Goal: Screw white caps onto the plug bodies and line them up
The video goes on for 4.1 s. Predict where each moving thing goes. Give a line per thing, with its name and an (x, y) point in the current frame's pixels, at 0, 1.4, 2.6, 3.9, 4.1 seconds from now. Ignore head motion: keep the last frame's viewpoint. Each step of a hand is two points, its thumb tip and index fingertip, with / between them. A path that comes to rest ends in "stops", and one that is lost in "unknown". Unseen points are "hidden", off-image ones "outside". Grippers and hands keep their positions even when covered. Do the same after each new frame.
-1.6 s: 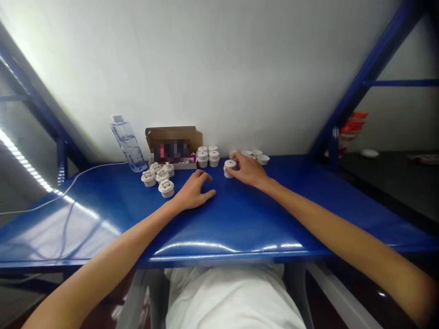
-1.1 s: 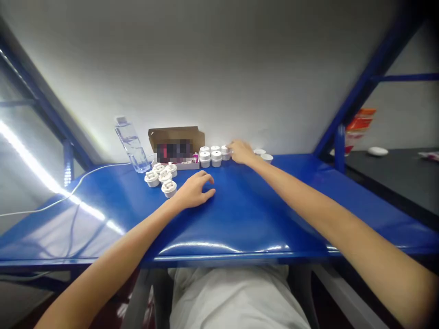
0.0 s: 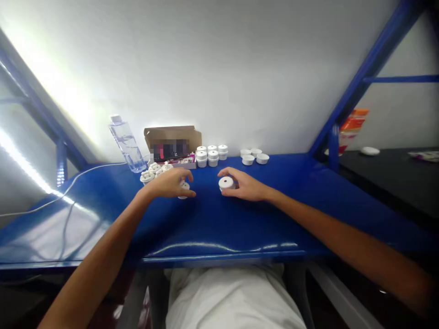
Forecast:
white plug body: (183, 190) (207, 181) (211, 177) (207, 179) (208, 178)
left hand: (194, 194)/(192, 184) (213, 183)/(212, 182) (218, 187)/(216, 174) (212, 174)/(211, 185) (214, 179)/(215, 179)
right hand: (223, 193)/(219, 179) (220, 194)/(220, 176) (223, 174)/(221, 179) (222, 191)/(220, 175) (220, 190)/(220, 173)

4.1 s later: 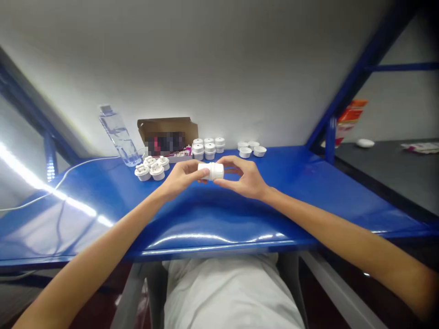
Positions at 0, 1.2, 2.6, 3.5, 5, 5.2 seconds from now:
white plug body: (204, 171) (207, 169) (220, 155) stops
white plug cap: (218, 171) (220, 170) (220, 147) stops
white plug body: (157, 172) (157, 172) (157, 172) hidden (199, 178) (197, 174)
white plug cap: (245, 152) (245, 152) hidden (214, 170) (200, 171) (208, 170)
left hand: (210, 172)/(211, 172) (215, 181)/(211, 165) (197, 169)/(196, 172) (166, 166)/(160, 156) (204, 188)/(201, 174) (203, 184)/(197, 167)
right hand: (216, 183)/(217, 165) (221, 166)/(217, 163) (223, 154)/(221, 147) (220, 179)/(208, 169) (202, 182)/(196, 168) (209, 180)/(205, 165)

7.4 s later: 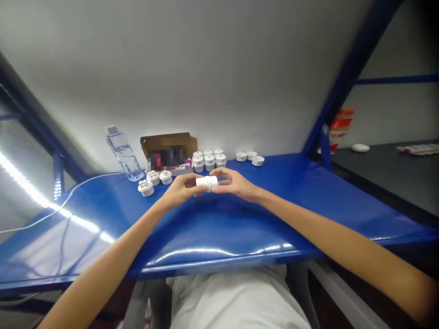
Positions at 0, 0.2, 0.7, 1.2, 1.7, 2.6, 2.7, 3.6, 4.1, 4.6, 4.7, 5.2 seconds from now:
white plug body: (202, 184) (203, 184) (206, 184) (238, 171) (229, 159) stops
white plug cap: (213, 184) (215, 184) (217, 183) (238, 162) (229, 151) stops
white plug body: (165, 177) (165, 177) (165, 177) (165, 177) (165, 177) (166, 177) (171, 178) (215, 194) (204, 188) stops
white plug cap: (241, 156) (241, 156) (241, 156) (241, 156) (241, 156) (234, 173) (226, 178) (209, 183) (215, 185) stops
left hand: (209, 189)/(208, 184) (210, 188)/(209, 184) (213, 193)/(210, 178) (212, 200)/(213, 195) (211, 201)/(212, 198) (170, 178)/(169, 170) (175, 179)/(175, 172) (217, 198)/(215, 186) (212, 196)/(205, 183) (208, 184)/(205, 180) (210, 190)/(206, 180) (211, 191)/(207, 181)
right hand: (212, 189)/(210, 177) (211, 184)/(210, 183) (212, 175)/(214, 188) (236, 167)/(240, 160) (231, 171)/(230, 161) (233, 179)/(229, 168) (224, 183)/(220, 173) (214, 188)/(210, 175) (218, 195)/(212, 181) (211, 185)/(211, 186) (213, 176)/(212, 190) (212, 179)/(210, 183)

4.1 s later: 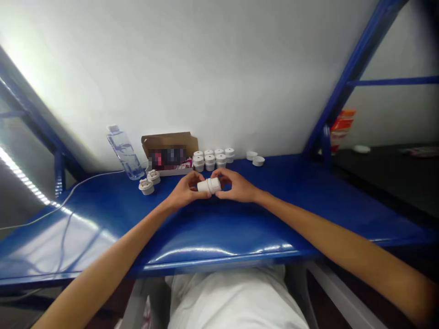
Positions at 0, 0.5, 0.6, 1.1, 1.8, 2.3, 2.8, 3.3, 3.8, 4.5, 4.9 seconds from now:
white plug body: (204, 187) (202, 183) (204, 184) (204, 184) (211, 185) (232, 164) stops
white plug cap: (215, 185) (214, 184) (215, 185) (215, 183) (217, 178) (232, 156) stops
white plug body: (154, 177) (154, 177) (154, 177) (154, 177) (154, 177) (154, 177) (154, 175) (212, 191) (213, 193) (215, 197) (206, 186)
white plug cap: (258, 161) (258, 161) (258, 161) (258, 161) (258, 161) (258, 161) (258, 161) (258, 161) (232, 175) (218, 190) (217, 184)
left hand: (212, 195)/(205, 183) (208, 184)/(205, 179) (210, 190)/(206, 179) (211, 191)/(207, 181) (212, 194)/(213, 184) (211, 201)/(210, 195) (162, 176)/(156, 168) (212, 202)/(213, 183) (216, 201)/(217, 188) (218, 203)/(216, 191) (212, 190)/(213, 180)
right hand: (217, 195)/(211, 180) (211, 185)/(211, 186) (213, 176)/(212, 190) (212, 179)/(210, 183) (216, 177)/(214, 176) (234, 167)/(239, 159) (233, 172)/(233, 166) (234, 167)/(231, 154) (225, 175)/(225, 170) (211, 178)/(216, 185) (214, 175)/(212, 184)

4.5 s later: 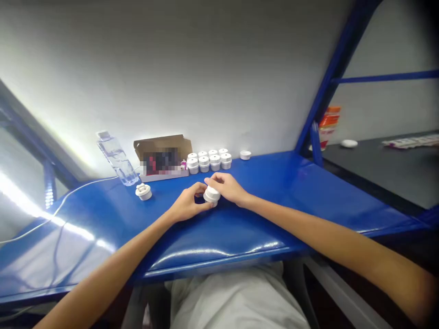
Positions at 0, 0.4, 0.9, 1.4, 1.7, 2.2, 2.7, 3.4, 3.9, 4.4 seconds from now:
white plug body: (211, 199) (200, 188) (195, 185) (195, 186) (196, 187) (201, 189) (204, 189) (240, 166) (234, 158) (234, 158)
white plug cap: (213, 192) (211, 186) (206, 184) (207, 184) (208, 187) (212, 188) (215, 187) (240, 158) (233, 151) (233, 151)
left hand: (214, 205)/(212, 193) (208, 192)/(208, 181) (200, 179)/(202, 184) (198, 176)/(201, 187) (203, 187)/(199, 185) (208, 195)/(201, 185) (207, 196)/(206, 188) (205, 197)/(207, 189) (182, 177)/(181, 175) (160, 187)/(152, 181)
right hand: (206, 180)/(211, 187) (208, 177)/(207, 186) (209, 192)/(208, 180) (209, 193)/(205, 184) (206, 189)/(208, 184) (209, 178)/(211, 182) (209, 178)/(213, 185) (237, 159)/(246, 162) (234, 171)/(233, 158) (245, 164)/(247, 152)

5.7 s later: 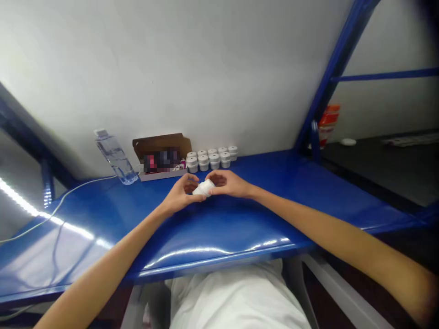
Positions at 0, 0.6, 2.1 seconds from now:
left hand: (207, 199)/(200, 183) (205, 194)/(199, 182) (206, 190)/(198, 184)
right hand: (209, 195)/(206, 183) (206, 180)/(206, 188) (209, 188)/(206, 184)

